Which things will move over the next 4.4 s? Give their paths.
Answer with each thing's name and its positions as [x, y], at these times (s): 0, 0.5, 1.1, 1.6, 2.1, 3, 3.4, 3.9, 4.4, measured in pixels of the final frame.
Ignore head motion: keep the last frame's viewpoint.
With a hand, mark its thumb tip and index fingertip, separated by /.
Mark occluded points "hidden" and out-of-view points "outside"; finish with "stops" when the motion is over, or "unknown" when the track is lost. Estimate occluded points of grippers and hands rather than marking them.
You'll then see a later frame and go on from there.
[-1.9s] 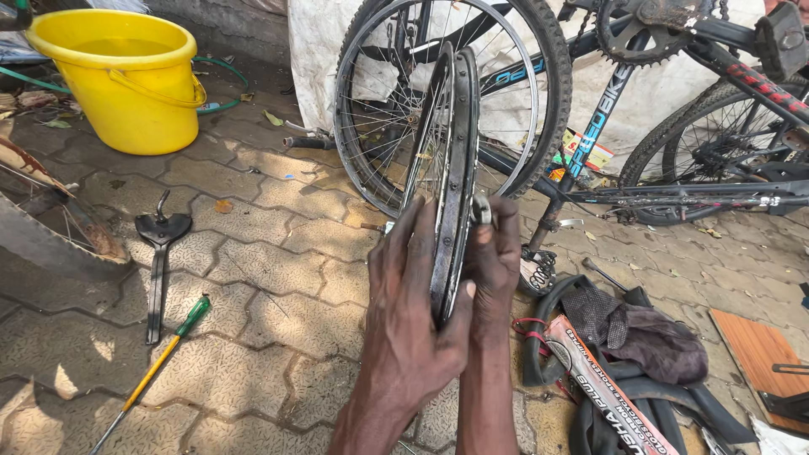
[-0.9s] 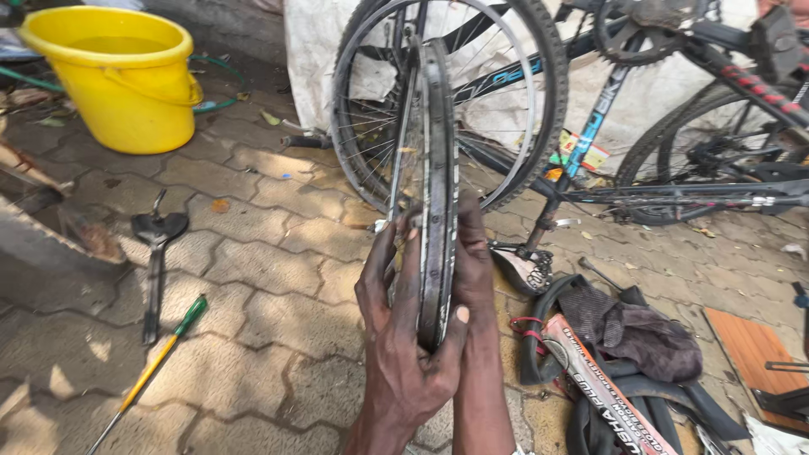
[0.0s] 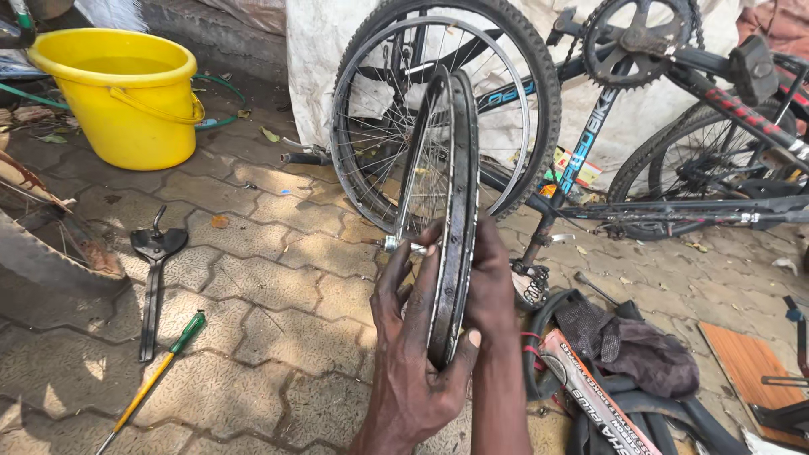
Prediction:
black spoked bicycle wheel without tire: [447, 234] [460, 260] [449, 256] [436, 254] [445, 259] [440, 251] [416, 245] [401, 245] [411, 244]
small round metal spoke wrench: [435, 239] [448, 250] hidden hidden hidden hidden hidden hidden hidden
left hand: [467, 337]/[423, 253] [421, 244]/[452, 255] [404, 228]/[443, 264] [401, 224]/[441, 255] [428, 231]/[451, 268] [496, 250]/[433, 191] [450, 258]/[409, 186] [430, 252]/[393, 186] [450, 279]/[413, 207]
right hand: [434, 248]/[444, 224] [456, 271]/[460, 246] [436, 270]/[450, 238] [430, 274]/[435, 237] [435, 280]/[441, 236] [435, 244]/[449, 246] [412, 260]/[411, 246] [396, 240]/[387, 238] [423, 245]/[426, 215]

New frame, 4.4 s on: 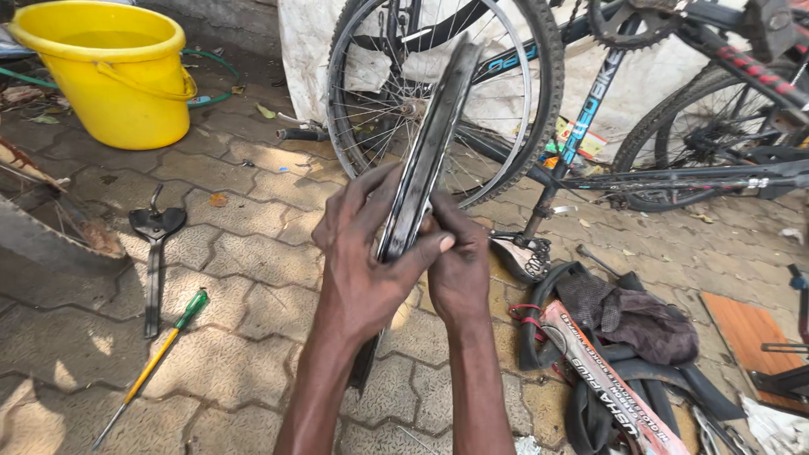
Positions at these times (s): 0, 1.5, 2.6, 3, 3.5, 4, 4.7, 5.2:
black spoked bicycle wheel without tire: [408, 215] [440, 207] [454, 206] [448, 201] [438, 201] [439, 204] [435, 204] [430, 209]
left hand: [449, 250]/[410, 177] [484, 266]/[428, 193] [491, 275]/[439, 198] [488, 279]/[434, 199] [486, 274]/[430, 205] [486, 274]/[428, 198] [475, 273]/[420, 202] [467, 252]/[409, 166]
right hand: [422, 217]/[425, 186] [458, 222]/[438, 200] [456, 232]/[458, 204] [441, 224]/[465, 223] [443, 226]/[439, 205] [436, 235]/[435, 206] [451, 224]/[453, 229] [460, 237]/[464, 216]

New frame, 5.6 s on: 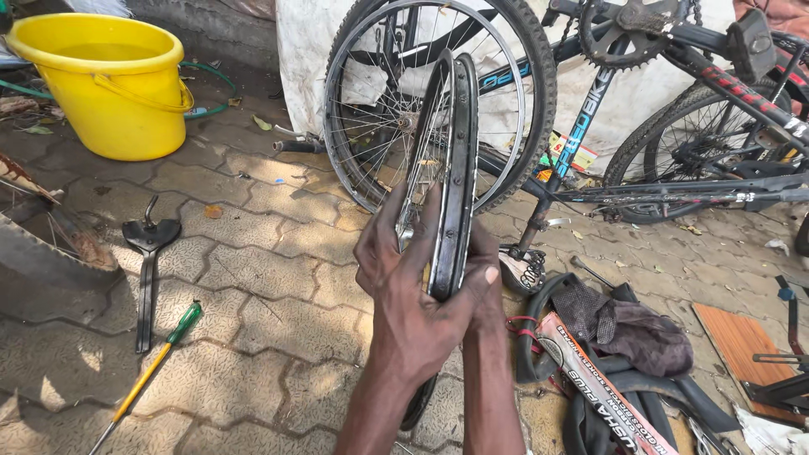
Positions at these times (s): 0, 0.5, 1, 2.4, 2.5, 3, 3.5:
left hand: [488, 282]/[434, 198] [495, 287]/[440, 208] [490, 283]/[442, 202] [485, 273]/[434, 193] [482, 275]/[433, 195] [472, 280]/[426, 199] [469, 298]/[430, 216]
right hand: [460, 245]/[452, 232] [479, 255]/[464, 227] [467, 233]/[459, 207] [467, 221]/[464, 208] [468, 226]/[466, 223] [453, 236]/[452, 247] [448, 220]/[453, 187]

